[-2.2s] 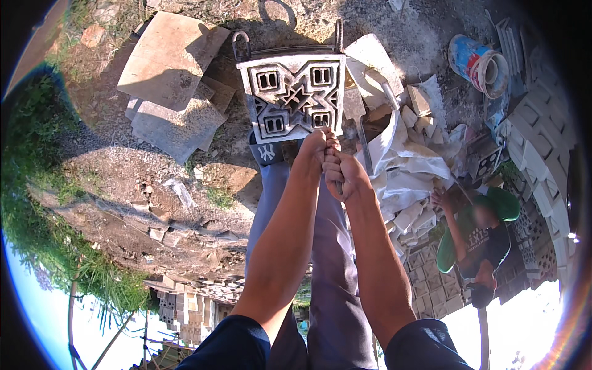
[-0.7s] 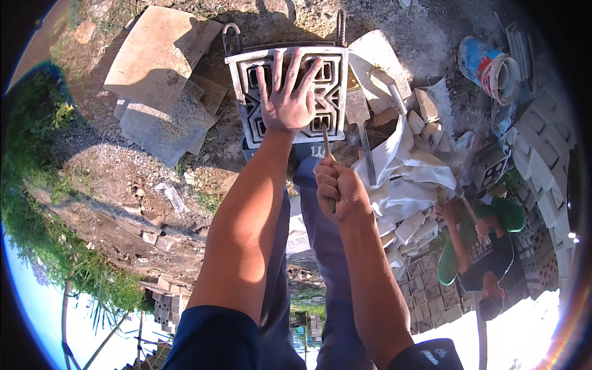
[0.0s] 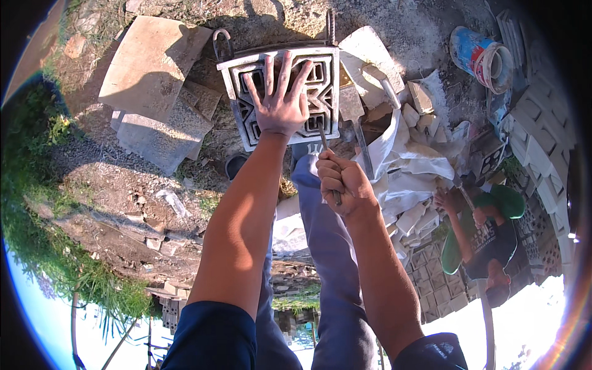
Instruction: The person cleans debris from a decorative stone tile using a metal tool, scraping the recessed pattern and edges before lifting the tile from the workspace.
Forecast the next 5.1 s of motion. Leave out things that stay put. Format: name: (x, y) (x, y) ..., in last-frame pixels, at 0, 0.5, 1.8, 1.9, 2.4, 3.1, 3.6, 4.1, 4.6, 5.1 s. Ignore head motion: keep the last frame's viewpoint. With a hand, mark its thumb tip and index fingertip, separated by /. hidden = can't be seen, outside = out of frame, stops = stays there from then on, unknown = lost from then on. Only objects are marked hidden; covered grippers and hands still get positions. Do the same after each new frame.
flat metal hand tool: (328, 159) (323, 148) (334, 108) (328, 115) (315, 109) (309, 114) stops
left hand: (301, 90)/(311, 63) (287, 98)/(296, 73) (263, 122)/(267, 97) (264, 121)/(266, 97) (262, 119)/(265, 96) (262, 120)/(255, 92) (265, 124)/(247, 92) (255, 120)/(237, 92) (203, 53)/(196, 39) (236, 4)/(244, 17)
right hand: (329, 149)/(327, 152) (323, 150)/(317, 154) (340, 129)/(339, 121) (338, 132)/(337, 125) (331, 125)/(334, 127) (322, 132)/(329, 141) (318, 129)/(324, 144) (321, 129)/(328, 148) (320, 126)/(333, 144) (319, 124)/(336, 143)

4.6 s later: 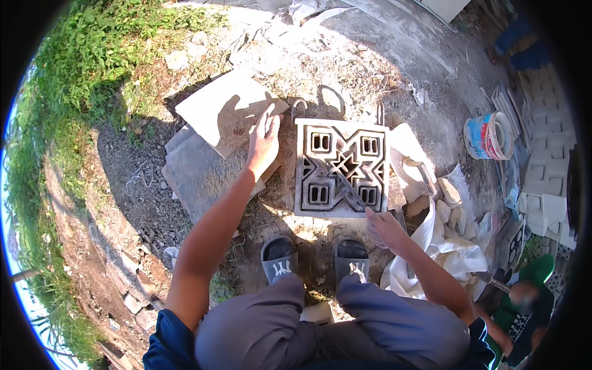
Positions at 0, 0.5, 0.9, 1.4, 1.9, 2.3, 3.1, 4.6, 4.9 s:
loop-handled metal clamp screw: (300, 105) (301, 114) (300, 115) (301, 120) (299, 112) (300, 113) (298, 115) hidden hidden
left hand: (278, 119)/(274, 108) (310, 94)/(313, 105) (317, 97)/(303, 107) (317, 95)/(309, 109) (306, 105)/(314, 106) (300, 99)/(314, 103) (314, 103)/(311, 107) (392, 95)/(387, 109) (390, 107)/(379, 114)

